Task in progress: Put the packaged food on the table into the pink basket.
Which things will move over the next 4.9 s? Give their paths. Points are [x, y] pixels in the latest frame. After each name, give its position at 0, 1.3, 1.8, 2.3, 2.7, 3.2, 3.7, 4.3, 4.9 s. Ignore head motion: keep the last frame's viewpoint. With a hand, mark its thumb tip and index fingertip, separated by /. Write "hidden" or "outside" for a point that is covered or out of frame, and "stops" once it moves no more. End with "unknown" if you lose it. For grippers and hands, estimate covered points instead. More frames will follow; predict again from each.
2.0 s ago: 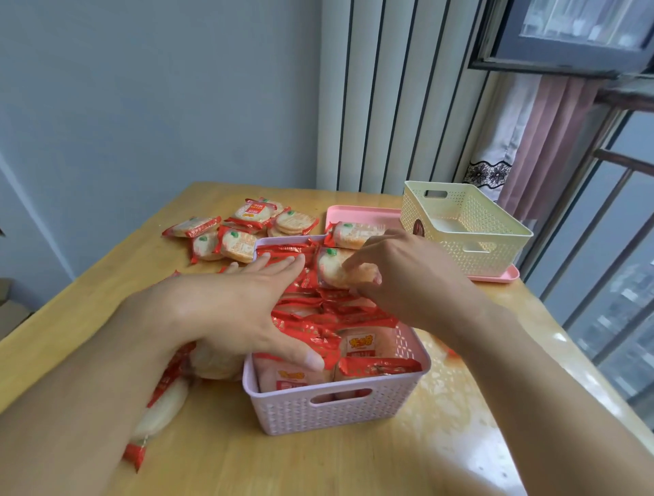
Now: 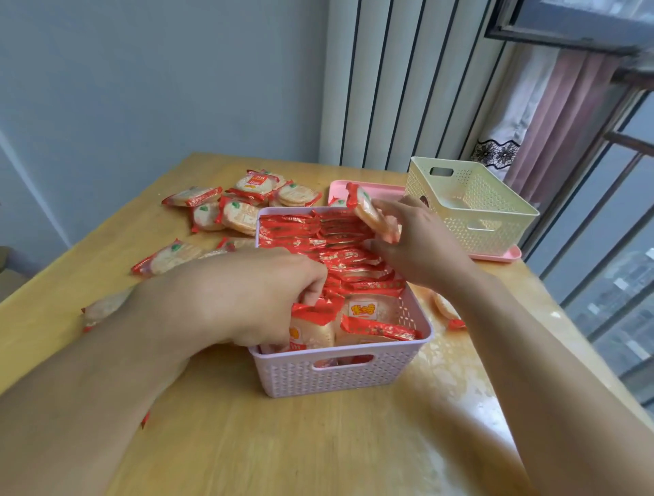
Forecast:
red-edged rice cracker packet: [372, 215] [388, 291] [372, 330] [380, 328] hidden hidden hidden hidden hidden
small stack of rice cracker packets: [406, 226] [406, 226] [406, 226] [406, 226] [406, 226] [404, 233] [402, 237] [400, 231] [450, 354]
left hand: [295, 341]/[306, 305] [361, 318]/[339, 303] [351, 250]/[333, 228] [367, 333]/[317, 237] [354, 276]/[328, 256] [317, 228]/[278, 188] [254, 231]/[263, 243] [257, 218]/[267, 233] [262, 212]/[268, 227]
right hand: [366, 241]/[371, 200] [409, 298]/[411, 264] [389, 322]/[380, 306] [350, 293]/[339, 240] [364, 280]/[357, 288] [330, 224]/[321, 221] [387, 225]/[377, 212] [386, 229]/[392, 233] [394, 218]/[382, 211]

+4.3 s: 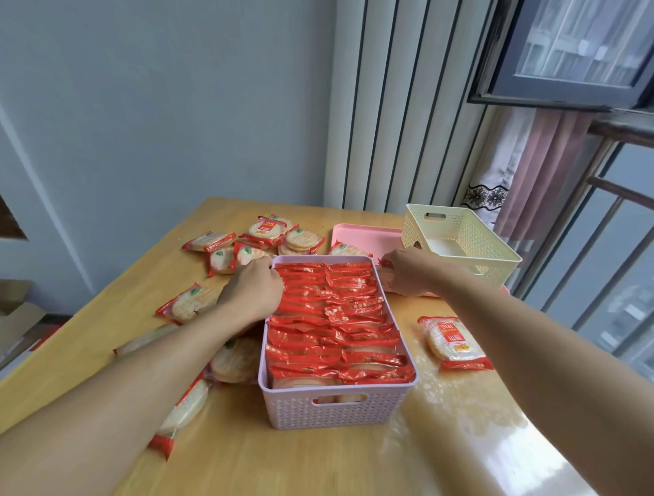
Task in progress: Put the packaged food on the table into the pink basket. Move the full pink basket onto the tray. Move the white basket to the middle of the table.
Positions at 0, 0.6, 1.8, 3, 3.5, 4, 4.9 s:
pink perforated basket: [331, 345] [332, 343] [330, 345] [381, 256] [385, 245] stops
white basket with cartoon sticker: [459, 248] [459, 248] [459, 248] [459, 248] [459, 248] [469, 248] [335, 273]
small stack of rice cracker packets: [394, 278] [440, 394] stops
red-edged rice cracker packet: [349, 251] [349, 251] [435, 344] [415, 328] stops
left hand: [268, 267]/[276, 279] [272, 260]/[278, 273] [279, 274]/[275, 293] [373, 246]/[343, 232] [365, 258]/[353, 242] [365, 262]/[353, 236] [260, 285]/[263, 278]
right hand: [383, 274]/[389, 277] [390, 265]/[379, 257] [418, 335]/[419, 336] [428, 231]/[425, 247] [435, 231]/[427, 232] [441, 255]/[451, 263] [415, 298]/[405, 286]

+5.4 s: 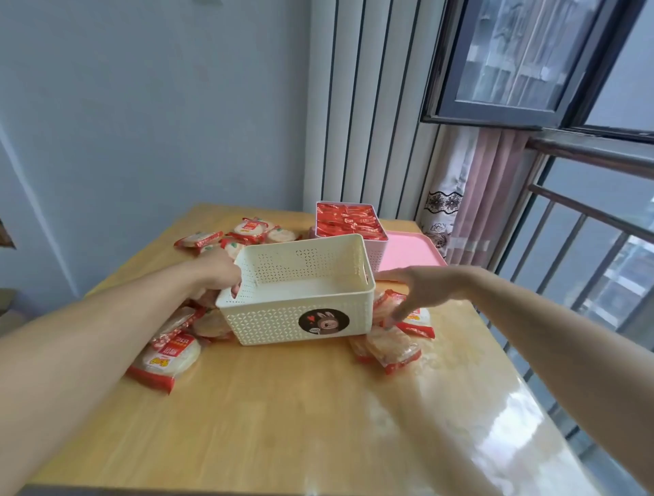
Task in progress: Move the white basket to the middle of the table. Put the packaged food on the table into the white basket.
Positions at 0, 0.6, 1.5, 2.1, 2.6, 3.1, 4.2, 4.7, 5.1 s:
white basket with cartoon sticker: [300, 291] [289, 290] [313, 311] [317, 311] [319, 312] [315, 320] stops
small stack of rice cracker packets: [388, 347] [385, 322] [325, 252] [317, 308] [317, 308] hidden hidden hidden hidden
red-edged rice cracker packet: [386, 309] [375, 305] [307, 245] [288, 304] stops
red-edged rice cracker packet: [414, 319] [414, 319] [414, 319] [432, 310] [359, 226] [323, 306] stops
bunch of rice cracker packets: [194, 315] [194, 315] [194, 315] [194, 315] [194, 315] [185, 303] [189, 279] [189, 274] [261, 236]
left hand: [229, 297]/[234, 286] [219, 295]/[224, 282] [249, 296]/[248, 290] [252, 294]/[248, 288] [258, 289]/[248, 289] [171, 331]/[180, 278] [176, 269]/[172, 279] [177, 273]/[164, 261] [240, 226]/[238, 209]
right hand: [388, 324]/[372, 276] [374, 338]/[355, 293] [347, 271]/[311, 240] [424, 315]/[445, 301] [355, 223]/[374, 206] [223, 297]/[212, 256] [208, 271]/[224, 269] [207, 282]/[224, 272] [286, 245]/[300, 235]

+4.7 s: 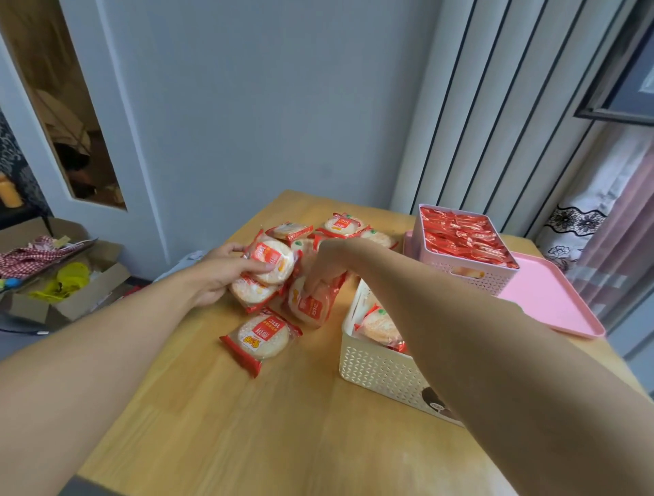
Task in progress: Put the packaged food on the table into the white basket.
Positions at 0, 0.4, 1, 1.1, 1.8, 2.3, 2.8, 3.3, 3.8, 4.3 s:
white basket with cartoon sticker: [404, 353] [404, 353] [404, 353] [422, 349] [411, 386] [430, 394] [437, 388] stops
bunch of rice cracker packets: [284, 274] [388, 255] [428, 382] stops
red-edged rice cracker packet: hidden hidden hidden hidden [398, 323] [412, 324] [416, 287] [419, 266] [404, 298] [402, 303]
left hand: [273, 272]/[259, 255] [359, 236]/[351, 211] [423, 276]/[414, 268] [423, 279]/[411, 272] [383, 282]/[385, 267] [376, 279]/[400, 272] [417, 286]/[413, 280] [421, 285]/[416, 258] [407, 294]/[410, 279] [406, 288]/[409, 282]
right hand: [305, 289]/[320, 277] [414, 269]/[426, 255] [500, 315]/[507, 304] [530, 341]/[515, 323] [404, 300]/[399, 292] [407, 335]/[406, 327] [430, 271]/[426, 278] [441, 279]/[437, 271] [429, 307]/[424, 323] [414, 316]/[425, 331]

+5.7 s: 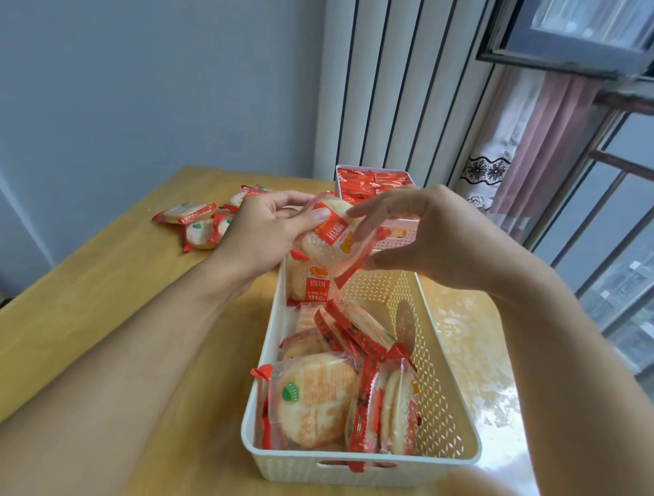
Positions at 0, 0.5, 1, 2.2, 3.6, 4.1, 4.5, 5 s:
red-edged rice cracker packet: [335, 238] [352, 233] [325, 276] [321, 281] [324, 286] [321, 281] [321, 283] [318, 287]
red-edged rice cracker packet: [366, 327] [366, 327] [366, 327] [385, 274] [367, 254] [378, 271] [372, 285] [375, 272]
left hand: [324, 213]/[324, 206] [335, 243]/[324, 228] [316, 292]/[332, 230] [323, 274]/[331, 262] [342, 259]/[358, 232] [320, 264]/[333, 246] [321, 263]/[334, 245] [322, 273]/[329, 260]
right hand: [362, 266]/[354, 237] [375, 215]/[388, 190] [346, 252]/[342, 240] [393, 257]/[376, 224] [363, 256]/[356, 201] [388, 265]/[382, 242] [386, 266]/[382, 254] [334, 314]/[341, 327]

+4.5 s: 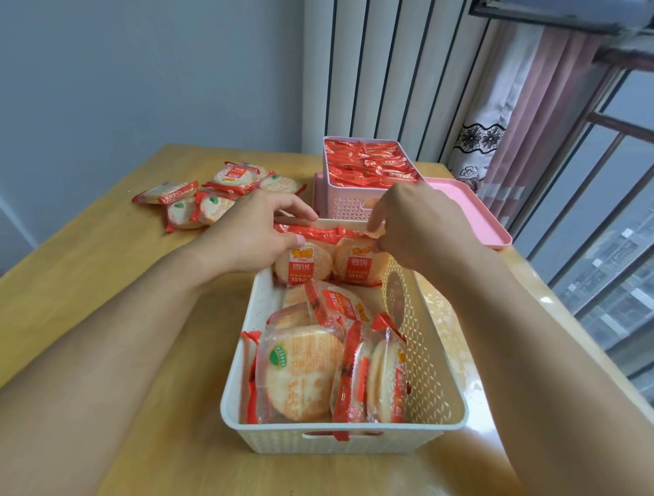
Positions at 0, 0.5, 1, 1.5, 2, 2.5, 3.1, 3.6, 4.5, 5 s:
red-edged rice cracker packet: [360, 258] [362, 244] [362, 244] [362, 244] [362, 244] [362, 244] [362, 244] [362, 244] hidden hidden
red-edged rice cracker packet: [337, 305] [336, 308] [336, 304] [312, 282] [315, 323] [311, 311] [315, 279] [311, 276] stops
red-edged rice cracker packet: hidden hidden hidden [366, 309] [366, 309] [366, 309] [366, 309] [378, 302] [372, 257] [359, 270]
left hand: [306, 237]/[319, 217] [308, 247]/[314, 233] [304, 240]/[313, 224] [312, 220]/[312, 209] [323, 240]/[324, 239] [318, 228]/[320, 239] [335, 262]/[321, 219] [301, 280]/[321, 202] [297, 268]/[321, 201] [294, 269]/[321, 202]
right hand: [374, 238]/[370, 225] [321, 288]/[329, 302] [297, 284]/[324, 297] [301, 281]/[308, 271] [323, 306]/[317, 302] [324, 337]/[316, 272] [348, 254]/[333, 250] [400, 302]/[356, 279] [369, 238]/[352, 213] [371, 252]/[354, 232]

